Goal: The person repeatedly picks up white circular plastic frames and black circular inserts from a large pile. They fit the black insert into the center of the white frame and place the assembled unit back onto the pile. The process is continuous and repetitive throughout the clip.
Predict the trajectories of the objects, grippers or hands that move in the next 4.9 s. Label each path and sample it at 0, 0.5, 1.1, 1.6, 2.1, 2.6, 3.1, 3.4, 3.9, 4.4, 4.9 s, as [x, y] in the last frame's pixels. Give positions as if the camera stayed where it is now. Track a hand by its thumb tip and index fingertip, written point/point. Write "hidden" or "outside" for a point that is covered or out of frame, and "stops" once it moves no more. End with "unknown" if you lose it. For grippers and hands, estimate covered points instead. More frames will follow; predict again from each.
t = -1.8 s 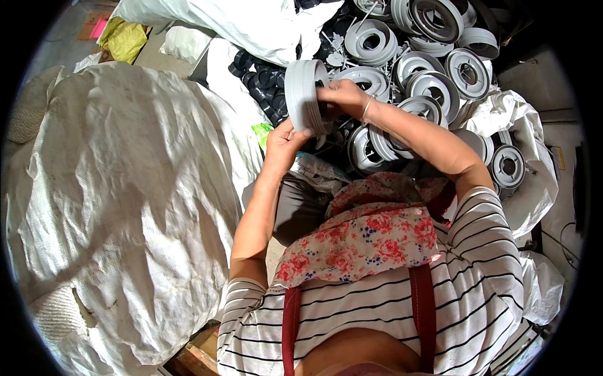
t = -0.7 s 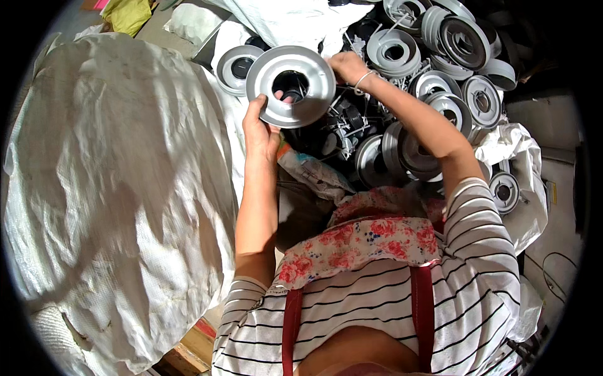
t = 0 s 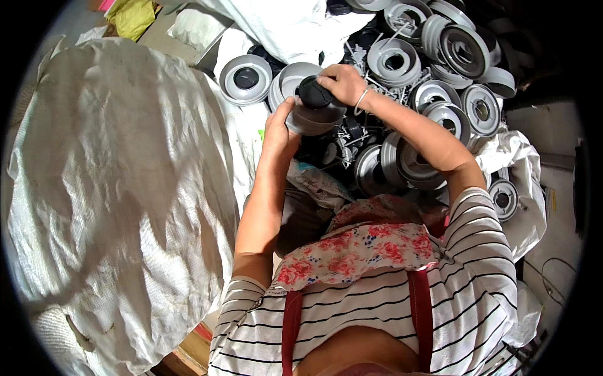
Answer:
white circular plastic frame: [307, 99] [333, 126] [323, 119] [294, 116] [309, 116] stops
white circular plastic frame: [394, 62] [394, 62] [394, 62] [394, 59] [294, 115] [287, 97] [340, 115] [346, 122] [341, 115] [344, 122] [329, 123]
black circular insert: [316, 91] [334, 119] [332, 115] [290, 121] hidden hidden hidden hidden hidden hidden hidden
black circular insert: hidden hidden hidden hidden hidden hidden [342, 98] [345, 117] [344, 108] [349, 116] [346, 117]
left hand: [289, 99]/[303, 98] [311, 122]/[322, 117] [330, 134]/[328, 120] [307, 143]/[288, 122] [289, 111]/[295, 108] [305, 111]/[299, 107] [318, 113]/[334, 115] [325, 120]/[337, 123] [344, 133]/[347, 121] [347, 140]/[348, 129] [340, 155]/[312, 115]
right hand: [319, 79]/[320, 77] [347, 139]/[327, 107] [332, 119]/[339, 124] [390, 76]/[389, 69] [344, 108]/[359, 103] [338, 139]/[343, 119] [345, 120]/[346, 83] [358, 135]/[347, 110] [345, 119]/[352, 100] [351, 131]/[346, 105] [357, 116]/[371, 128]

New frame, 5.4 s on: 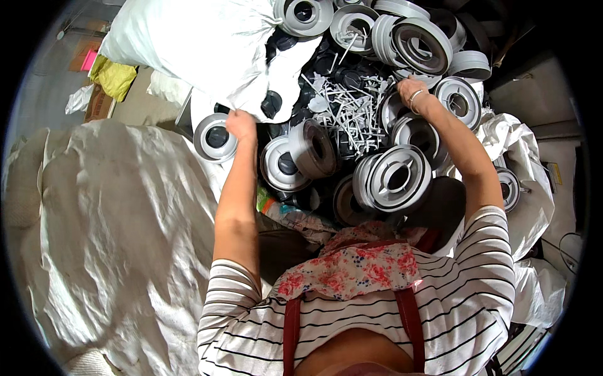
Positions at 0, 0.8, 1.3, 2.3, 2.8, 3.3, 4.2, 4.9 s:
white circular plastic frame: [401, 109] [365, 90] [325, 168] [278, 129] [276, 128] [284, 147] [337, 163] [321, 155]
black circular insert: hidden hidden hidden hidden hidden [352, 92] [340, 163] [335, 155]
white woven sack of black inserts: [203, 49] [197, 52] [192, 41] [187, 50] [197, 65] stops
left hand: [241, 111]/[236, 112] [242, 116]/[220, 113] [290, 162]/[305, 154] [291, 144]/[284, 137] [280, 134]/[278, 129] [288, 150]/[285, 141] [325, 185]/[332, 169] [347, 206]/[327, 174]
right hand: [402, 92]/[402, 91] [386, 68]/[382, 63] [249, 77]/[246, 73] [275, 31]/[279, 21] [334, 54]/[328, 46] [355, 102]/[354, 88] [352, 189]/[334, 156] [336, 163]/[341, 169]

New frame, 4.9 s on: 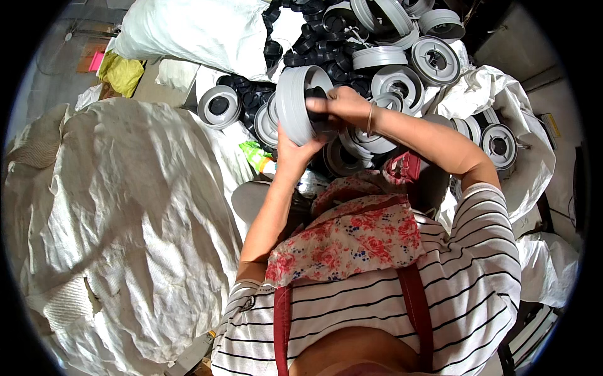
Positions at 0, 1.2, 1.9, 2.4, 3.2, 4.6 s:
white circular plastic frame: [304, 105] [232, 123] stops
white circular plastic frame: [379, 127] [375, 112] [300, 104] [309, 118] [305, 116] [294, 111]
black circular insert: [317, 103] [234, 121] stops
black circular insert: hidden hidden [302, 96] [314, 119] [311, 114] [309, 111]
left hand: [324, 136]/[304, 111] [384, 152]/[384, 126] [284, 111]/[296, 105] [285, 123]/[300, 116] [296, 128]/[300, 114] [302, 134]/[295, 114]
right hand: [310, 98]/[321, 113] [340, 156]/[342, 142] [316, 106]/[314, 99] [321, 130]/[305, 106] [313, 130]/[304, 97] [295, 128]/[314, 115]

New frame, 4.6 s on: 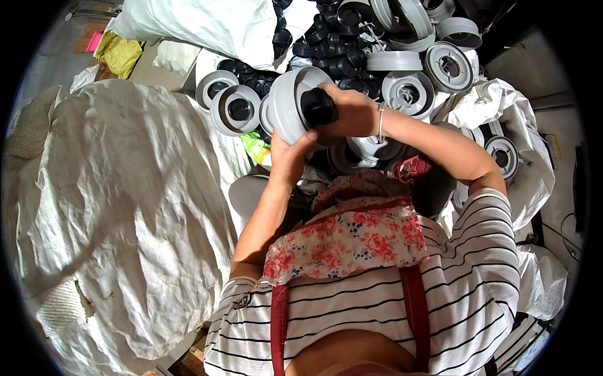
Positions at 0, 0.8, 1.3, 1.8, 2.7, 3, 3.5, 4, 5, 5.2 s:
white circular plastic frame: [302, 106] [253, 92] stops
white circular plastic frame: [374, 146] [374, 146] [334, 138] [310, 121] [321, 138] [323, 149] [309, 128] [297, 124] [295, 125] [288, 136]
black circular insert: [318, 107] [253, 92] stops
black circular insert: hidden [340, 60] [340, 57] [317, 116] [323, 140] [322, 146] [315, 133] [312, 119] [296, 136] [294, 138]
left hand: [313, 133]/[305, 110] [360, 143]/[349, 114] [317, 134]/[318, 125] [300, 137]/[305, 121] [298, 149]/[305, 136] [297, 148]/[305, 139] [295, 142]/[300, 130] [307, 151]/[300, 129] [313, 156]/[297, 133] [312, 159]/[300, 133]
right hand: [305, 125]/[325, 113] [348, 63]/[349, 55] [343, 48]/[346, 47] [323, 135]/[309, 103] [342, 146]/[314, 139] [346, 156]/[319, 158] [319, 147]/[302, 119] [303, 133]/[306, 107] [310, 125]/[319, 136] [342, 86]/[340, 81]

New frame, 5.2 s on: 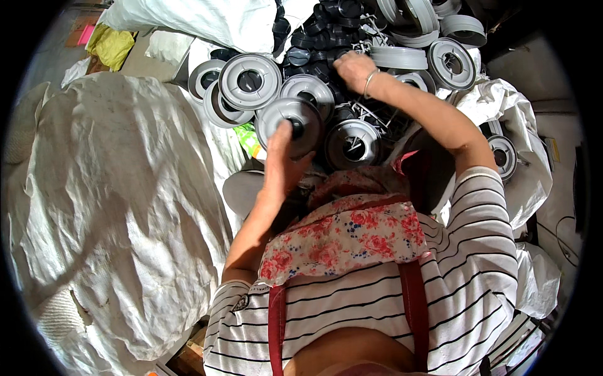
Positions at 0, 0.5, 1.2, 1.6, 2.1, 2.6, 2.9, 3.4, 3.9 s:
white circular plastic frame: [288, 128] [313, 135] stops
white circular plastic frame: [353, 146] [360, 145] [323, 103] [338, 115] [325, 107] [322, 104] [320, 104] [320, 107] [345, 150]
black circular insert: [292, 129] [301, 148] hidden hidden hidden hidden hidden hidden hidden
black circular insert: hidden [352, 54] [338, 102] [347, 123] [342, 109] [341, 107] [336, 111] [335, 112] [347, 160]
left hand: [312, 151]/[300, 125] [348, 165]/[355, 159] [312, 117]/[324, 111] [308, 113]/[321, 111] [328, 129]/[330, 114] [337, 139]/[334, 119] [335, 138]/[334, 121] [337, 140]/[337, 124] [332, 172]/[325, 138]
right hand: [344, 77]/[342, 71] [356, 46]/[361, 41] [332, 112]/[334, 77] [353, 134]/[337, 107] [342, 126]/[331, 96] [328, 113]/[337, 98] [328, 106]/[341, 113] [333, 118]/[345, 123] [374, 54]/[352, 33]

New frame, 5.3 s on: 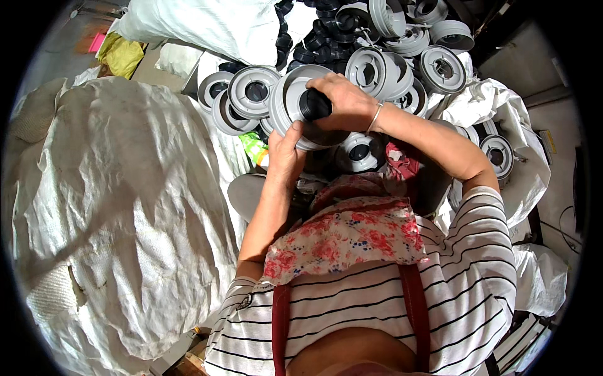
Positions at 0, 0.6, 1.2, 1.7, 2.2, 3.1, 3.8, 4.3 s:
white circular plastic frame: [307, 107] [316, 116] [307, 113] [334, 165] stops
white circular plastic frame: [367, 71] [367, 71] [367, 71] [362, 75] [290, 88] [311, 111] [297, 115] [272, 148]
white circular plastic frame: [396, 76] [396, 76] [396, 76] [396, 76] [396, 76] [396, 76] [396, 76] [316, 76]
black circular insert: [316, 104] [321, 117] [321, 113] [333, 166] stops
black circular insert: hidden hidden hidden hidden [341, 71] [319, 113] hidden hidden
left hand: [294, 121]/[303, 108] [299, 125]/[309, 114] [316, 138]/[311, 120] [327, 162]/[320, 127] [308, 123]/[303, 112] [293, 121]/[301, 110] [315, 149]/[292, 118] [287, 91]/[299, 90]
right hand: [318, 120]/[311, 83] [328, 133]/[313, 98] [316, 134]/[328, 105] [376, 64]/[384, 62] [343, 77]/[351, 60] [334, 122]/[302, 101] [320, 106]/[331, 112] [341, 110]/[330, 88]

